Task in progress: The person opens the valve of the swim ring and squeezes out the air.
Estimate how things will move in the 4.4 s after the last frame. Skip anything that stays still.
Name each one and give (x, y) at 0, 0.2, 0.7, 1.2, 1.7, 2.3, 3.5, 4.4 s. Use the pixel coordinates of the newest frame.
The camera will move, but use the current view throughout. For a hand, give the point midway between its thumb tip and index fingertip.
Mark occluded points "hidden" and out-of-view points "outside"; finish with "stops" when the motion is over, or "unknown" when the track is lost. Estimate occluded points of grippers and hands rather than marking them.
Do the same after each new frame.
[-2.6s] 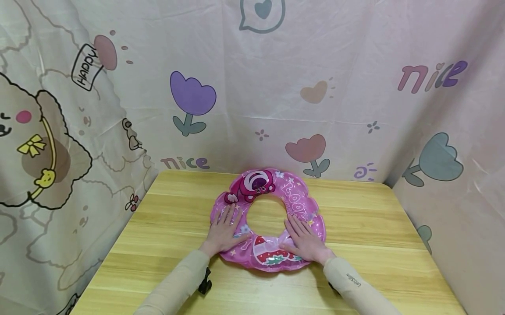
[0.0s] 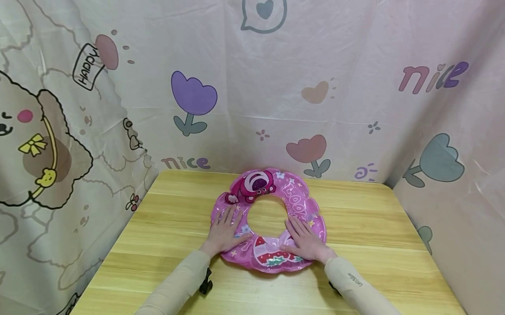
left hand: (240, 225) (240, 225) (248, 229) (259, 243) (259, 244) (252, 244) (247, 241) (247, 239)

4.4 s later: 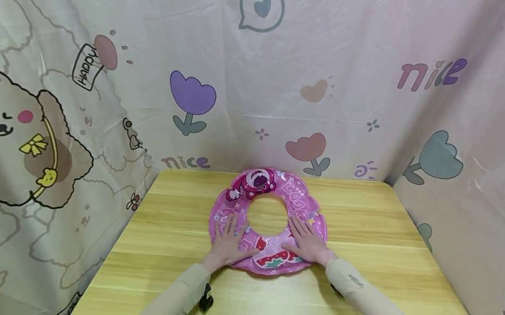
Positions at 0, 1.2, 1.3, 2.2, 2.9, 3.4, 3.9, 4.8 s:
left hand: (247, 238) (240, 222) (240, 222) unknown

